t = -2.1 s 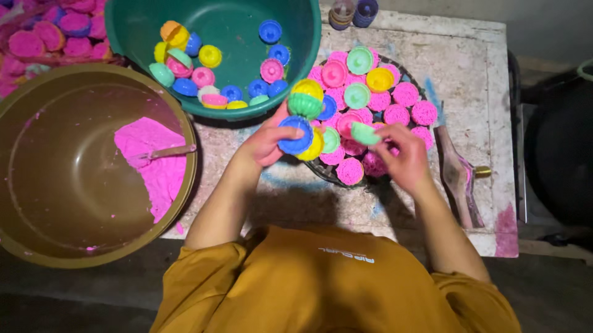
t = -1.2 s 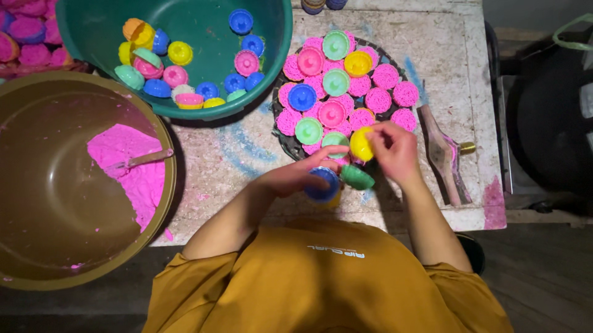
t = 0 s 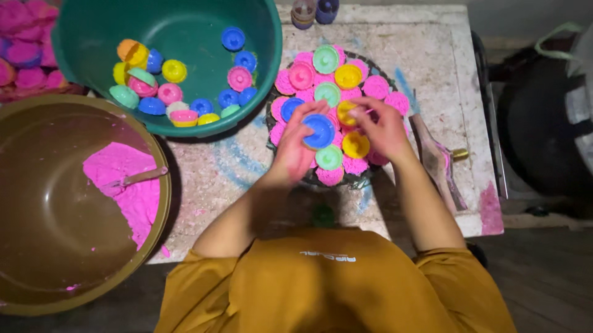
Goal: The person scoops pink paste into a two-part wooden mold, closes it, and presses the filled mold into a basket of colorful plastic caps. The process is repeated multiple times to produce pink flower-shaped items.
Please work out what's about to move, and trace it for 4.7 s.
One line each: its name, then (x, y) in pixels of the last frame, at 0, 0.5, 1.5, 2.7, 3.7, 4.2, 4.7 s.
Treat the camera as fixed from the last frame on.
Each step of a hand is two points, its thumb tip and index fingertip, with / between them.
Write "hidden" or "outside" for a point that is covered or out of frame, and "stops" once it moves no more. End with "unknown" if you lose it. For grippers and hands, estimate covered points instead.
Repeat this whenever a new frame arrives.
wooden press half with brass tube: (447, 160) (447, 160) (447, 160) (433, 59) (428, 49) (463, 36) (481, 131)
wooden press half with white plunger: (432, 159) (432, 159) (432, 159) (450, 49) (447, 38) (483, 29) (482, 128)
blue plastic cup: (317, 131) (383, 126) (390, 98) stops
dark green plastic cup: (322, 216) (322, 216) (327, 204) (347, 197) stops
left hand: (313, 128)/(318, 101) (357, 152)/(363, 126) (302, 156)/(302, 135) outside/(405, 4) (381, 31)/(372, 42) (389, 61)/(386, 24) (354, 68)/(363, 38)
right hand: (354, 114)/(353, 102) (392, 121)/(393, 114) (332, 225)/(317, 208) (457, 61)/(446, 90) (454, 60)/(450, 80) (482, 56)/(463, 79) (470, 153)/(481, 160)

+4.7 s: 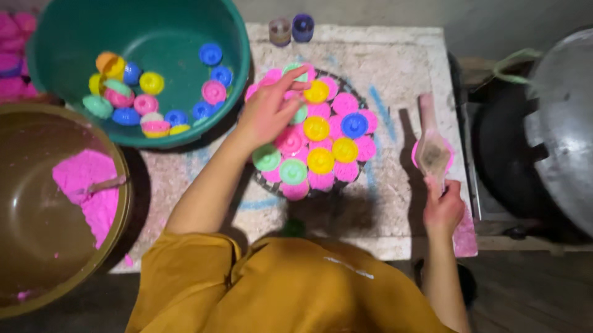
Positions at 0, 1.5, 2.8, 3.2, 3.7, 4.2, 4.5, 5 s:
wooden press half with brass tube: (432, 157) (378, 174) (378, 174) (378, 174) (410, 186) outside outside outside
wooden press half with white plunger: (433, 154) hidden hidden hidden (412, 185) outside outside outside
left hand: (295, 98)/(302, 69) (225, 184)/(230, 168) (224, 159)/(229, 143) (204, 185)/(207, 169) (242, 218)/(251, 200) outside/(120, 293) outside/(49, 323) outside
right hand: (428, 177)/(441, 184) (303, 89)/(304, 80) (262, 94)/(257, 89) (353, 114)/(360, 96) (401, 202)/(422, 197) (156, 327)/(146, 281) outside (24, 295)/(17, 265)

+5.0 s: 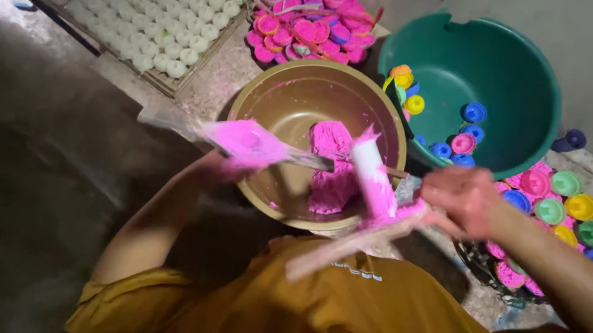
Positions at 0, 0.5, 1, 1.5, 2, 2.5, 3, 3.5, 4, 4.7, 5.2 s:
wooden press half with brass tube: (246, 143) (290, 156) (270, 148) (268, 149) (285, 116) (309, 112) (296, 108) (305, 99) (309, 99) (301, 129) (281, 107)
wooden press half with white plunger: (385, 227) (374, 131) (316, 104) (321, 111) (314, 53) (338, 56) (326, 44) (332, 48) (322, 30) (354, 109) (310, 52)
paste spatula: (391, 171) (391, 171) (369, 154) (367, 103) (362, 112) (355, 114) (355, 114) (347, 102) (349, 105) (400, 148) (298, 108)
left hand: (266, 169)/(276, 174) (300, 177)/(322, 178) (286, 169)/(289, 156) (280, 171)/(286, 154) (306, 134)/(309, 130) (326, 134)/(327, 132) (309, 105)/(295, 70) (316, 101)/(285, 57) (317, 105)/(282, 53) (323, 136)/(329, 103) (296, 118)/(274, 79)
right hand: (410, 220)/(421, 196) (384, 131)/(383, 119) (387, 170)/(385, 158) (419, 126)/(401, 102) (386, 130)/(379, 109) (370, 136)/(363, 117) (375, 146)/(369, 124) (363, 135)/(356, 113) (365, 136)/(360, 117) (345, 148)/(338, 128) (332, 149)/(320, 121)

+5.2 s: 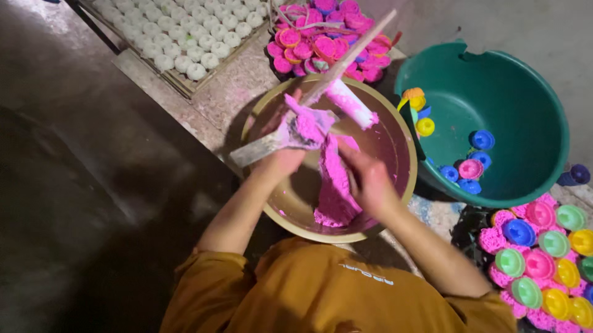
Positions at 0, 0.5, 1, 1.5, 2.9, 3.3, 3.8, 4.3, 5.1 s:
wooden press half with brass tube: (304, 130) (301, 120) (266, 121) (240, 135) (307, 162) (287, 143) (394, 212) (523, 310) outside
wooden press half with white plunger: (332, 78) (322, 65) (302, 82) (267, 84) (336, 122) (322, 81) (514, 238) outside outside
paste spatula: (320, 131) (324, 147) (353, 155) (328, 162) (334, 170) (368, 178) stops
left hand: (312, 138)/(294, 100) (312, 123)/(277, 73) (277, 139)/(278, 122) (259, 151)/(253, 125) (307, 158)/(304, 136) (302, 165)/(310, 157) (400, 240)/(413, 219) outside/(536, 309) outside
right hand: (347, 173)/(338, 145) (348, 178)/(346, 159) (383, 178)/(375, 160) (344, 173)/(335, 162) (363, 194)/(348, 165) (383, 184)/(376, 147) (544, 250)/(573, 214) outside outside

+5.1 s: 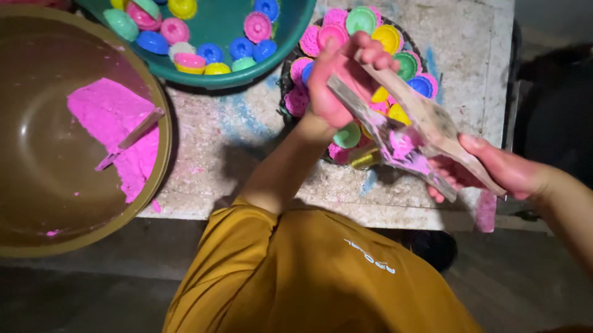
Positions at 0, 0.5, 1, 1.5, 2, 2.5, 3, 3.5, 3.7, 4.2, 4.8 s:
wooden press half with brass tube: (394, 143) (378, 132) (378, 133) (379, 129) (379, 114) (395, 95) (450, 114) (387, 123) (373, 111) (363, 104) (357, 105)
wooden press half with white plunger: (432, 125) (407, 116) (406, 119) (405, 112) (406, 107) (425, 102) (485, 129) (408, 105) (397, 98) (382, 94) (373, 98)
left hand: (327, 41)/(362, 45) (318, 49)/(333, 53) (324, 47)/(337, 52) (325, 34)/(340, 41) (330, 28)/(346, 33) (338, 124)/(353, 93) (329, 157)/(347, 144) (343, 15)/(371, 19) (315, 14)/(340, 38) (303, 12)/(323, 40) (300, 15)/(318, 40)
right hand: (457, 136)/(426, 166) (429, 129)/(421, 167) (435, 132)/(419, 167) (432, 128)/(417, 160) (432, 124)/(423, 153) (443, 133)/(426, 150) (498, 164)/(447, 155) (438, 120)/(409, 146) (424, 114)/(418, 148) (405, 112)/(404, 124) (396, 111)/(395, 125)

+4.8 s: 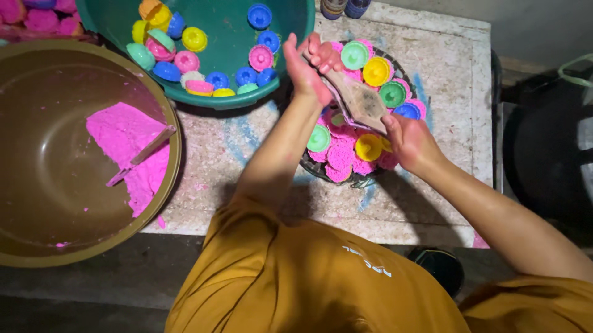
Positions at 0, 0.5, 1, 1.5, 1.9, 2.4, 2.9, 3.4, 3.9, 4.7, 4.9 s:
wooden press half with brass tube: (350, 111) (388, 127) (459, 129) (461, 113) (463, 111) (466, 112) (462, 115) (461, 111) (459, 111) (525, 111) (435, 169)
wooden press half with white plunger: (365, 104) (409, 120) (482, 133) (478, 116) (478, 116) (483, 116) (476, 120) (474, 116) (473, 115) (550, 117) (457, 163)
round dark woven basket of cups: (352, 113) (352, 113) (352, 113) (365, 114) (371, 116) (373, 117) (372, 109) (374, 106) (373, 120) (394, 137) (394, 137)
left hand: (294, 32)/(311, 53) (341, 87)/(356, 89) (331, 136)/(339, 115) (290, 132)/(288, 108) (297, 133)/(293, 102) (298, 122)/(295, 99) (292, 94)/(300, 86) (314, 43)/(327, 36) (310, 86)/(332, 91) (313, 134)/(301, 107) (405, 180)/(425, 143)
right hand: (386, 115)/(389, 130) (436, 145)/(415, 167) (449, 161)/(445, 162) (433, 135)/(450, 123) (430, 136)/(436, 131) (437, 134)/(445, 124) (435, 134)/(439, 127) (435, 129)/(437, 124) (435, 134)/(437, 128) (512, 143)/(508, 149) (467, 204)/(479, 181)

